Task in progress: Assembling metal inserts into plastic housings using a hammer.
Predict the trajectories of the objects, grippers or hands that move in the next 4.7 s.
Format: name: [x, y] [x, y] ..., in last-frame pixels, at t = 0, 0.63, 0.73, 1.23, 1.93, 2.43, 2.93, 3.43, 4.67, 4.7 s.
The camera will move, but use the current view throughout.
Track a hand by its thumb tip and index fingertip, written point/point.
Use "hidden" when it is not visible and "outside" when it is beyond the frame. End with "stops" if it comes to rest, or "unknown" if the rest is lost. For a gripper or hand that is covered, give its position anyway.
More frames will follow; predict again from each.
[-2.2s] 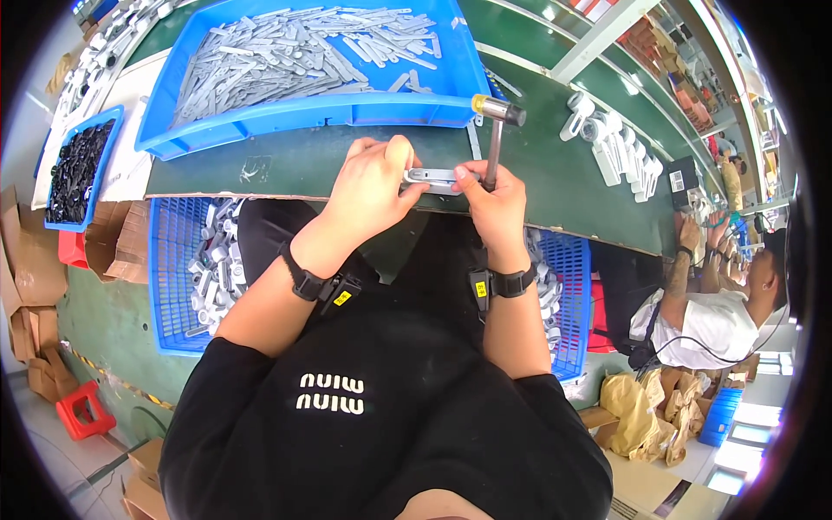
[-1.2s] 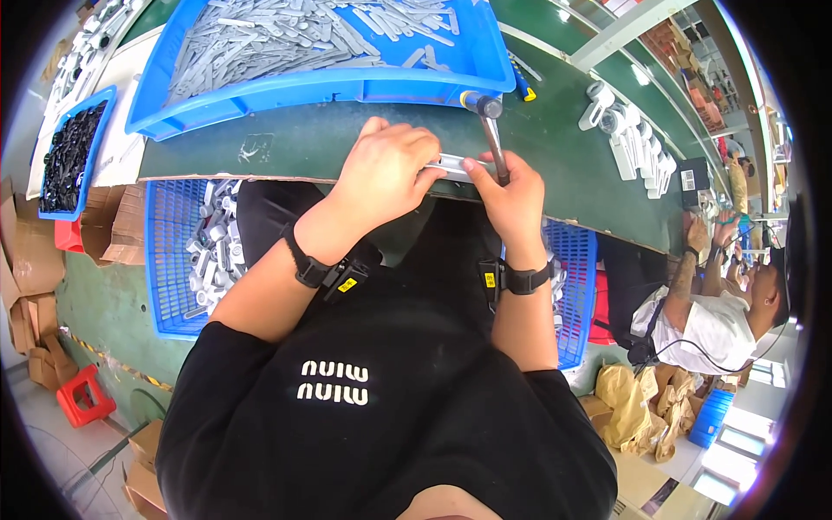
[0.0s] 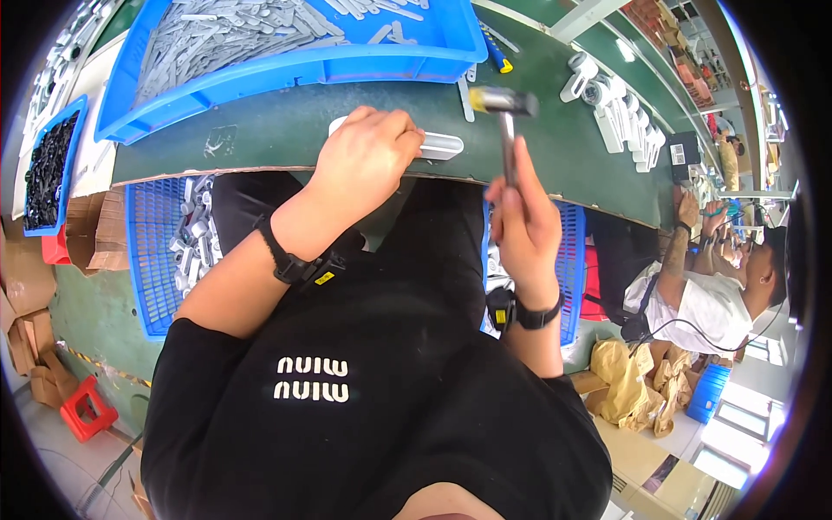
small hammer with yellow and black head: [508, 146] [480, 172] [515, 178] [502, 175] [497, 152] [473, 136] [421, 147] [431, 164] [474, 142] [489, 133]
flat gray metal insert strip: [432, 143] [430, 141] [433, 144] [426, 162] [391, 128] [389, 127] [369, 133] [367, 134] [371, 131] [364, 128]
left hand: [411, 149]/[411, 144] [409, 147]/[411, 146] [410, 147]/[411, 145] [388, 152]/[419, 140] [376, 140]/[375, 128] [379, 142]/[377, 130] [381, 141]/[363, 115] [381, 143]/[360, 95] [365, 141]/[359, 103] [362, 138]/[354, 97]
right hand: [506, 193]/[512, 142] [495, 220]/[494, 172] [496, 219]/[501, 171] [504, 221]/[510, 175] [490, 197]/[495, 146] [477, 186]/[479, 139] [453, 196]/[430, 152] [436, 197]/[412, 151] [484, 181]/[483, 136] [491, 178]/[494, 133]

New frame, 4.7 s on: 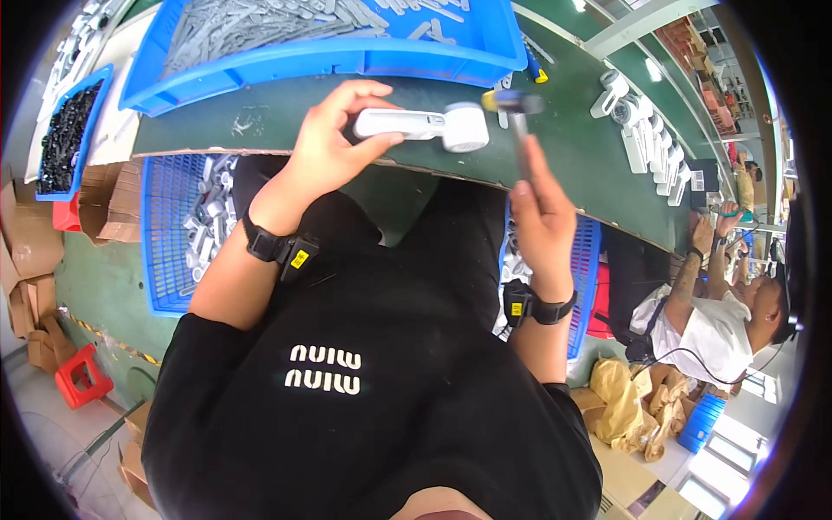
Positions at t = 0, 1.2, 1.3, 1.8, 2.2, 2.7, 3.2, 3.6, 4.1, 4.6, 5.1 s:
small hammer with yellow and black head: [521, 140] [546, 122] [546, 122] [542, 112] [548, 118] [544, 119] [538, 99] [558, 111] [529, 116] [520, 116] [501, 122]
white plastic housing with round head: [425, 126] [449, 133] [449, 133] [449, 133] [449, 133] [449, 133] [449, 133] [449, 133] [440, 139] stops
flat gray metal insert strip: hidden hidden hidden hidden hidden hidden [508, 96] [480, 125] [460, 138] stops
left hand: [395, 132]/[392, 91] outside outside outside [391, 5]/[401, 3] [375, 10]/[386, 9] [468, 90]/[478, 71] [453, 131]/[457, 102] [443, 145]/[445, 121] [449, 149]/[444, 136] [445, 147]/[442, 135]
right hand: [519, 185]/[526, 141] [529, 151]/[523, 122] [528, 150]/[522, 123] [525, 143]/[519, 126] [526, 144]/[520, 127] [524, 144]/[518, 128] [508, 121]/[489, 108] [518, 128]/[508, 127] [497, 138]/[494, 143] [493, 140]/[492, 149] [487, 146]/[485, 149]

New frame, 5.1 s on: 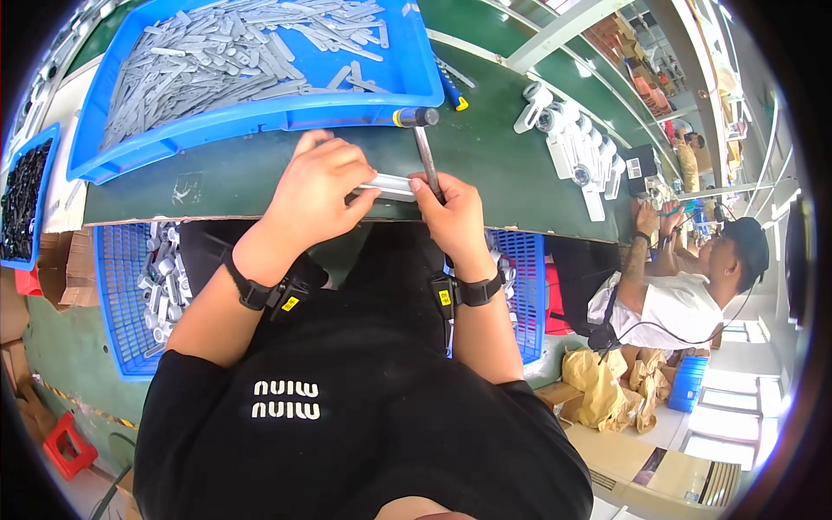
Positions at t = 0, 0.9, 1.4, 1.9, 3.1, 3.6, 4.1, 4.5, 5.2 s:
small hammer with yellow and black head: [425, 156] [476, 192] [461, 212] [465, 217] [468, 190] [433, 174] [448, 209] [381, 192] [469, 185]
white plastic housing with round head: [370, 186] [369, 182] [369, 183] [365, 193] [362, 172] stops
flat gray metal insert strip: [387, 183] [403, 185] [405, 184] [404, 212] [349, 171] [340, 173] stops
left hand: [372, 192]/[368, 182] [381, 190]/[383, 188] [382, 189]/[385, 192] [379, 209]/[404, 196] [337, 186]/[337, 176] [338, 185]/[328, 165] [341, 184]/[324, 153] [338, 187]/[321, 144] [342, 188]/[331, 159]
right hand: [413, 183]/[413, 185] [465, 229]/[474, 188] [456, 255]/[462, 216] [464, 250]/[471, 211] [443, 229]/[454, 185] [436, 224]/[439, 178] [420, 233]/[431, 188] [403, 228]/[394, 188] [448, 226]/[462, 182]

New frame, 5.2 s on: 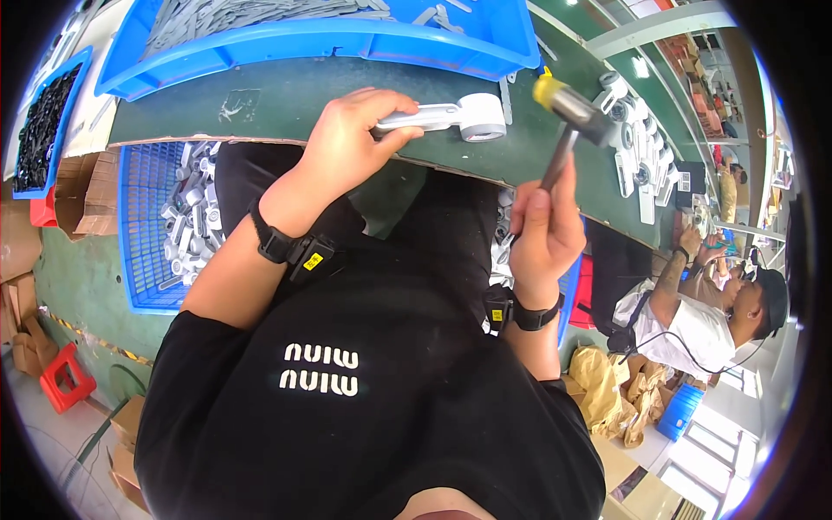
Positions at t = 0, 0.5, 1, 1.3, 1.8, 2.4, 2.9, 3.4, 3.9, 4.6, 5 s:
small hammer with yellow and black head: [558, 156] [505, 146] [599, 163] [634, 174] [637, 180] [482, 118] [481, 113] [496, 105] [541, 112] [539, 106] [531, 102]
white plastic housing with round head: [445, 117] [447, 117] [320, 166] [164, 207] hidden hidden hidden hidden hidden hidden hidden
white plastic housing with round head: hidden hidden [629, 164] [620, 155] [610, 165] [447, 128] [457, 131] [453, 121] [462, 124] [448, 125] [445, 125]
flat gray metal insert strip: hidden hidden hidden hidden hidden hidden hidden outside [504, 93] [471, 122] [466, 123]
left hand: [418, 131]/[411, 97] [419, 130]/[416, 107] [267, 154]/[271, 149] [137, 207]/[146, 208] [168, 266]/[173, 279] [156, 33]/[159, 23] outside outside [480, 95]/[479, 83] [453, 136]/[465, 87] [457, 130]/[463, 97]
right hand: [528, 193]/[551, 151] [508, 196]/[514, 153] [584, 180]/[593, 170] [620, 181]/[635, 179] [628, 189]/[617, 200] [486, 144]/[487, 161] [482, 142]/[485, 160] [481, 126]/[487, 154] [514, 137]/[504, 118] [506, 123]/[503, 124] [498, 122]/[496, 126]

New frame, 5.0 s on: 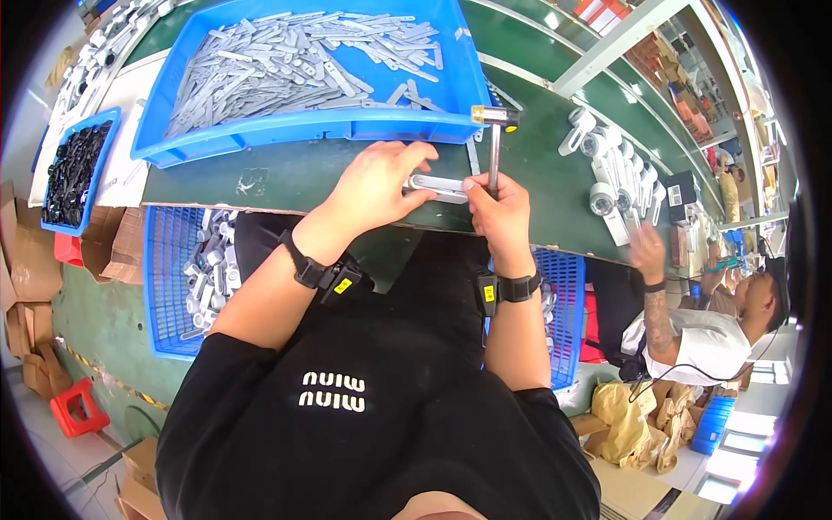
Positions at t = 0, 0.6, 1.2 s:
small hammer with yellow and black head: [494, 156] [484, 163] [474, 162]
left hand: [430, 193]/[431, 163] [432, 196]/[426, 187] [431, 198]/[436, 183]

